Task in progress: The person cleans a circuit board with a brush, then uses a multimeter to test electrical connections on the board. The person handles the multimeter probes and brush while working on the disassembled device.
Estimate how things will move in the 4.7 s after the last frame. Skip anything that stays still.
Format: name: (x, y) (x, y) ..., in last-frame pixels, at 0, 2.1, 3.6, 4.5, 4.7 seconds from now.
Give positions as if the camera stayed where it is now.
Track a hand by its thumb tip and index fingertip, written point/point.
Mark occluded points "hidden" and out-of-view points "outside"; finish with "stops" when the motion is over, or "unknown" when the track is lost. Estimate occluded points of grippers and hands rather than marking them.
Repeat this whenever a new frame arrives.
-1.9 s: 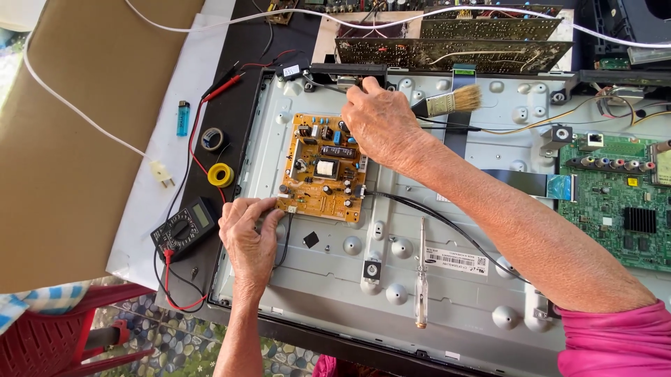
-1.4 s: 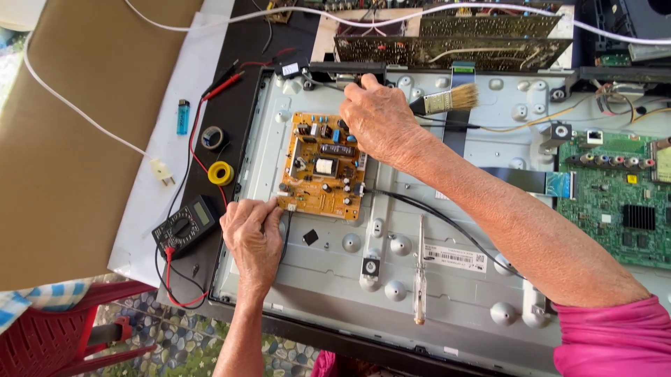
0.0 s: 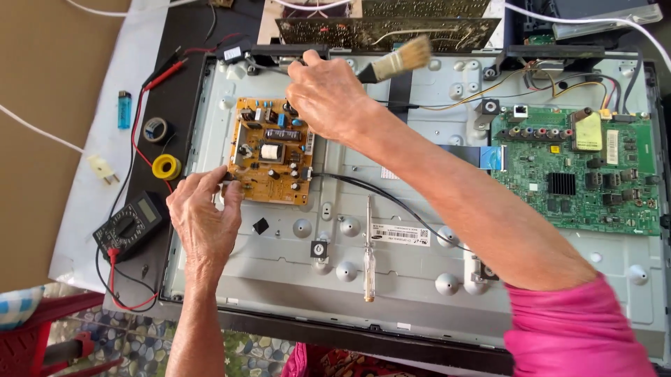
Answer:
paintbrush with black handle: (384, 67) outside hidden hidden hidden
left hand: (235, 183)/(225, 166) (329, 170)/(331, 157) (332, 182)/(329, 169) stops
right hand: (300, 98)/(314, 100) outside/(670, 276) outside (591, 82)/(595, 66) (596, 73)/(597, 65)

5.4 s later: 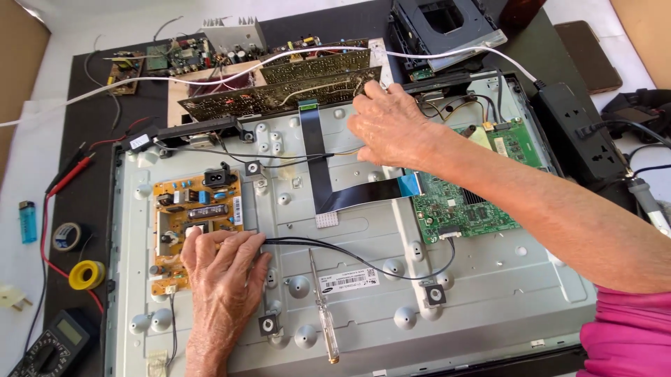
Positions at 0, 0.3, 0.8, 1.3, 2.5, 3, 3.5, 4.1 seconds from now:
thin yellow and black wires: (334, 154) (325, 129) (316, 90) (329, 113) (332, 149) stops
right hand: (362, 155)/(367, 130) (357, 110)/(363, 108) (353, 73)/(346, 72) (379, 94)/(372, 96) outside outside unknown

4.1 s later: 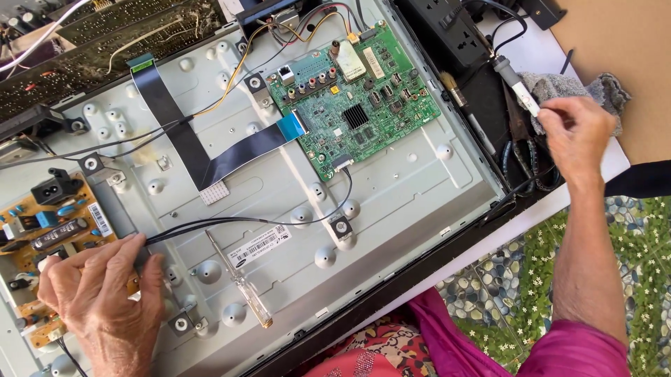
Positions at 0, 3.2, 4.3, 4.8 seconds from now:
left hand: (157, 249)/(143, 240) outside outside outside

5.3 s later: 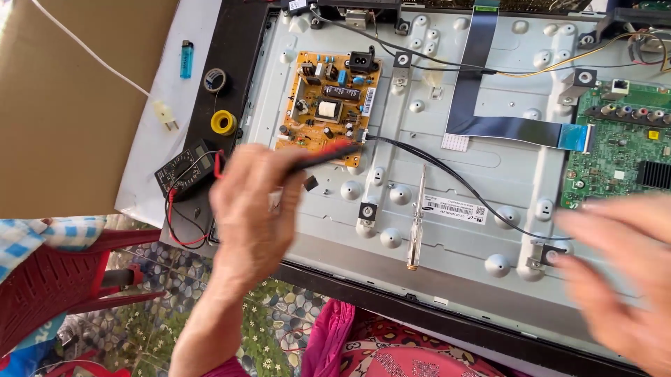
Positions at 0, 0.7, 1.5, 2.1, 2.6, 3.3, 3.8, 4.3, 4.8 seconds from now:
black digital multimeter: (189, 172) (193, 163) (125, 160) (198, 148) (181, 179) (186, 161) (186, 164) (188, 167) (181, 179)
red and black multimeter probes with leads: (323, 155) (270, 149) (212, 77) (223, 104) (241, 197) (221, 169) (214, 170) (224, 146) (210, 174)
left hand: (300, 168)/(305, 155) (203, 170)/(177, 127) (149, 159)/(113, 139) (228, 154)/(190, 122) (211, 140)/(209, 137) (211, 161)/(201, 162) (202, 165)/(194, 169) (186, 156)/(179, 165) (186, 158)/(177, 165)
right hand: (567, 259)/(559, 218) (284, 124)/(305, 133) (233, 89)/(251, 83) (236, 115)/(250, 104) (246, 191)/(249, 186) (226, 161)/(236, 165) (222, 162)/(234, 161) (232, 137)/(238, 137) (207, 155)/(213, 155)

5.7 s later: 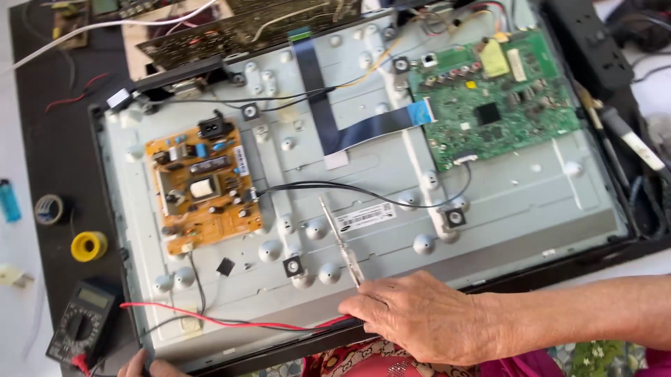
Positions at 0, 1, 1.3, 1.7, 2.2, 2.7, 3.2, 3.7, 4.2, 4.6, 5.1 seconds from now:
red and black multimeter probes with leads: (346, 317) (318, 331) (321, 339) outside outside (261, 351) (265, 356) (269, 355) (264, 351) (260, 354) (337, 347)
left hand: (156, 346)/(145, 338) (151, 347)/(136, 331) (151, 343)/(144, 334) (153, 347)/(145, 335) (150, 346)/(143, 335) (149, 347)/(142, 337) (102, 281)/(84, 253) (42, 294)/(48, 289) outside (65, 338)/(69, 333) (86, 323)/(60, 315)
right hand: (365, 326)/(352, 313) (339, 309)/(332, 312) (340, 340)/(338, 328) outside outside (261, 371)/(294, 372) outside/(247, 364) outside/(305, 368) (266, 373)/(294, 369) outside/(228, 361) (338, 373)/(310, 376)

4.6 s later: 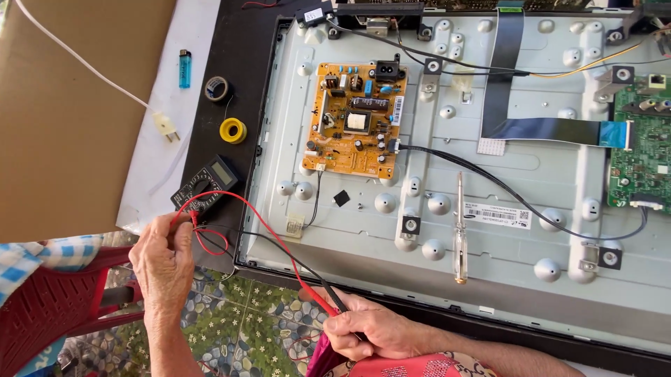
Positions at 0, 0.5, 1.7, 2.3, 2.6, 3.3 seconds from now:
red and black multimeter probes with leads: (331, 305) (432, 330) (662, 357) outside (668, 358) outside
left hand: (185, 223)/(188, 221) (202, 218)/(187, 203) (289, 294)/(280, 286) (295, 281)/(294, 275) (294, 283)/(290, 275) (276, 242)/(273, 229)
right hand: (326, 325)/(301, 297) (435, 353)/(390, 343) (668, 376)/(618, 346) outside outside/(670, 316) (535, 350)/(547, 358)

